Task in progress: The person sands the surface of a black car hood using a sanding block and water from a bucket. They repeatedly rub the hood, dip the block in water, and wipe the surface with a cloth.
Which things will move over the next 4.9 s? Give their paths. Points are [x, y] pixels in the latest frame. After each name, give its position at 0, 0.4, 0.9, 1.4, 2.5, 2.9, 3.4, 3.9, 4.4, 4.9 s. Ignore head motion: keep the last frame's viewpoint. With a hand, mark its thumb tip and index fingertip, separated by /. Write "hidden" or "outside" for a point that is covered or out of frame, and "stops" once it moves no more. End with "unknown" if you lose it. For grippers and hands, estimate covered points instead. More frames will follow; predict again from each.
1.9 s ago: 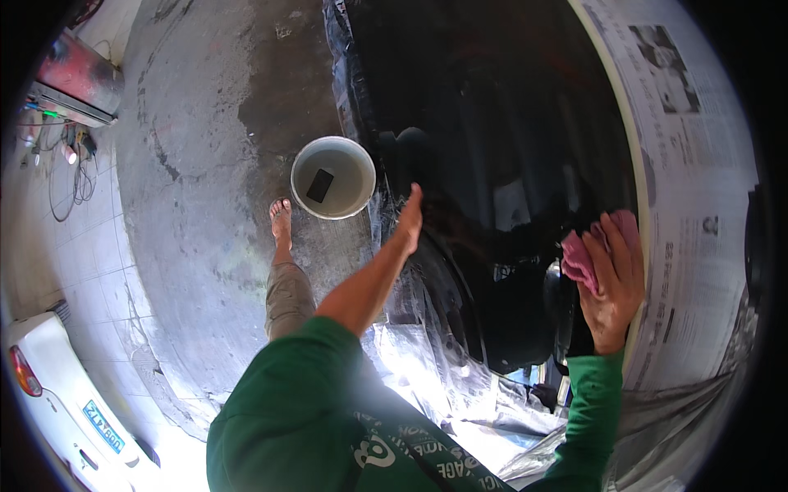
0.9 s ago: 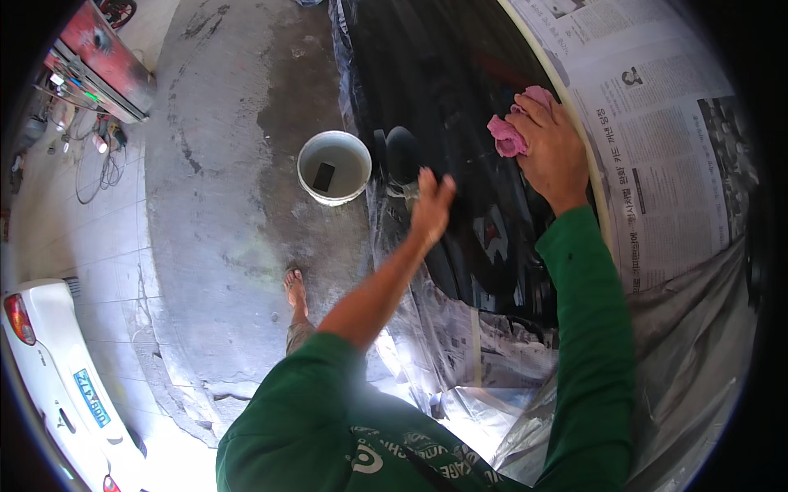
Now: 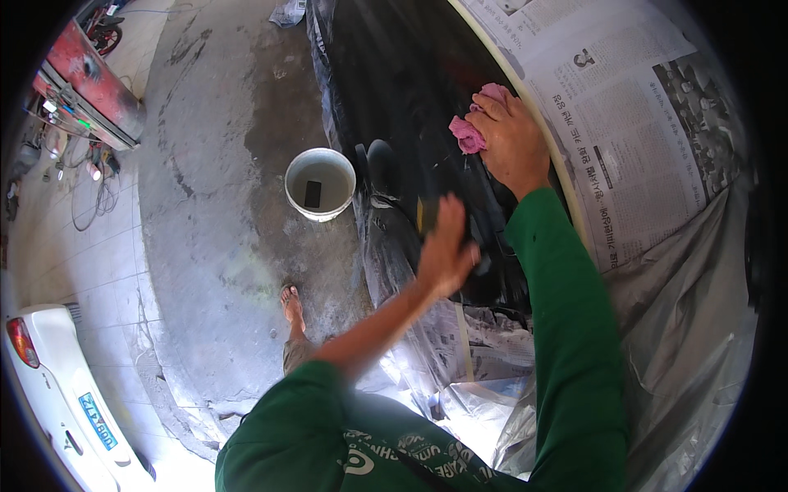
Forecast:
pink cloth: [477, 121] [474, 116] [471, 119] [436, 112] [439, 97] [431, 92] [439, 98] [444, 99] [438, 92] [439, 89]
sanding block with sandpaper: [431, 216] [448, 274] [418, 256] [406, 227] [400, 225] [384, 205] [377, 195] [375, 191] [363, 187] [367, 191]
left hand: [474, 234]/[450, 193] [490, 292]/[475, 246] [464, 260]/[432, 227] [432, 203]/[412, 205] [418, 194]/[402, 205] [408, 186]/[392, 192] [401, 176]/[386, 180] [395, 172]/[382, 178] [387, 168]/[379, 174] [384, 172]/[376, 181]
right hand: [484, 124]/[476, 115] [483, 126]/[474, 115] [487, 132]/[476, 116] [497, 142]/[473, 112] [496, 155]/[490, 136] [492, 150]/[486, 132] [494, 155]/[490, 137] [493, 157]/[489, 137] [492, 156]/[488, 136] [490, 152]/[485, 131]

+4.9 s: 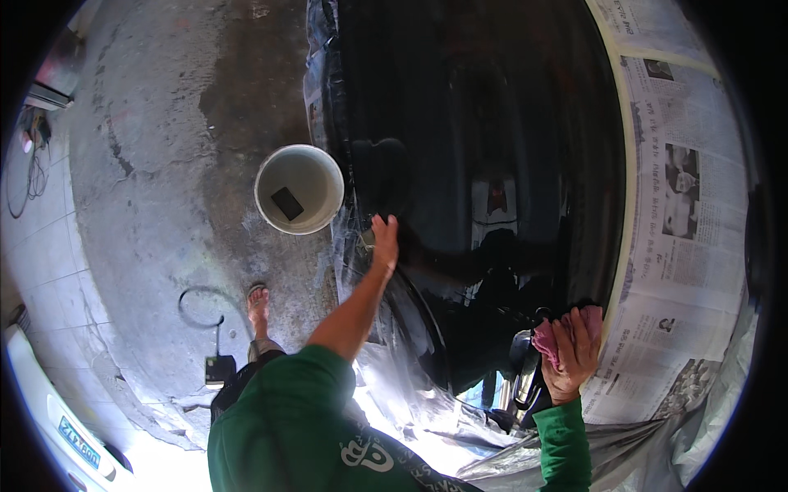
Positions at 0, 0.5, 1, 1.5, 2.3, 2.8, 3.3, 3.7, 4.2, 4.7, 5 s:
pink cloth: [563, 333] [537, 298] [499, 224] [487, 234] [436, 256] [354, 201] [286, 228] stops
sanding block with sandpaper: [371, 237] [379, 239] [198, 354] [201, 356] [208, 361] [180, 389] [151, 421] [145, 405] [103, 468] hidden hidden
left hand: [398, 226]/[380, 220] [424, 248]/[393, 216] [239, 356]/[216, 342] [238, 396]/[225, 391] [223, 375]/[207, 348] [193, 399]/[178, 373] [159, 427]/[148, 410] [156, 412]/[142, 390] [132, 476]/[98, 442] unknown
right hand: [545, 335]/[555, 323] [544, 332]/[551, 323] [539, 332]/[548, 320] [498, 354]/[539, 330] [508, 353]/[510, 345] [413, 274]/[420, 258] [539, 491]/[533, 487] outside outside outside outside

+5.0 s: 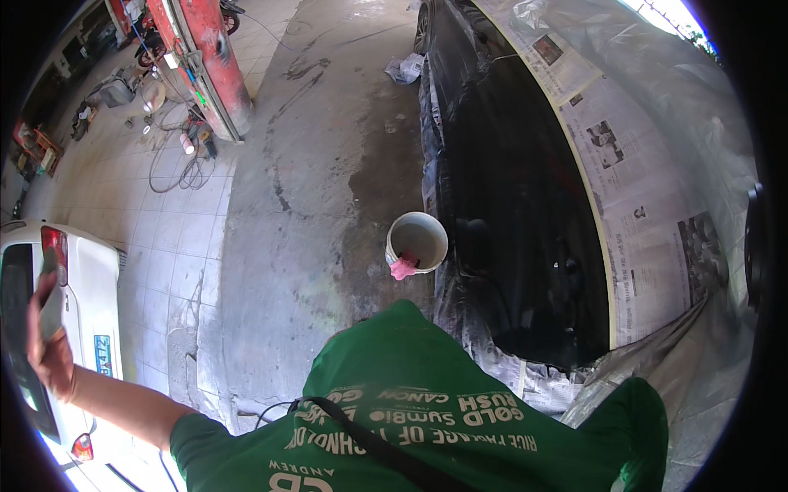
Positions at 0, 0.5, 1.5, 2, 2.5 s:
sanding block with sandpaper: [51, 295] [222, 284] [379, 354] [402, 301] [335, 310]
left hand: [59, 400]/[41, 303] [211, 299]/[227, 262] [382, 385]/[406, 357] [397, 342]/[411, 335] [338, 349]/[338, 347]
right hand: outside [589, 467]/[561, 460] [487, 449]/[493, 407] [441, 389]/[448, 380] [490, 384]/[478, 376]

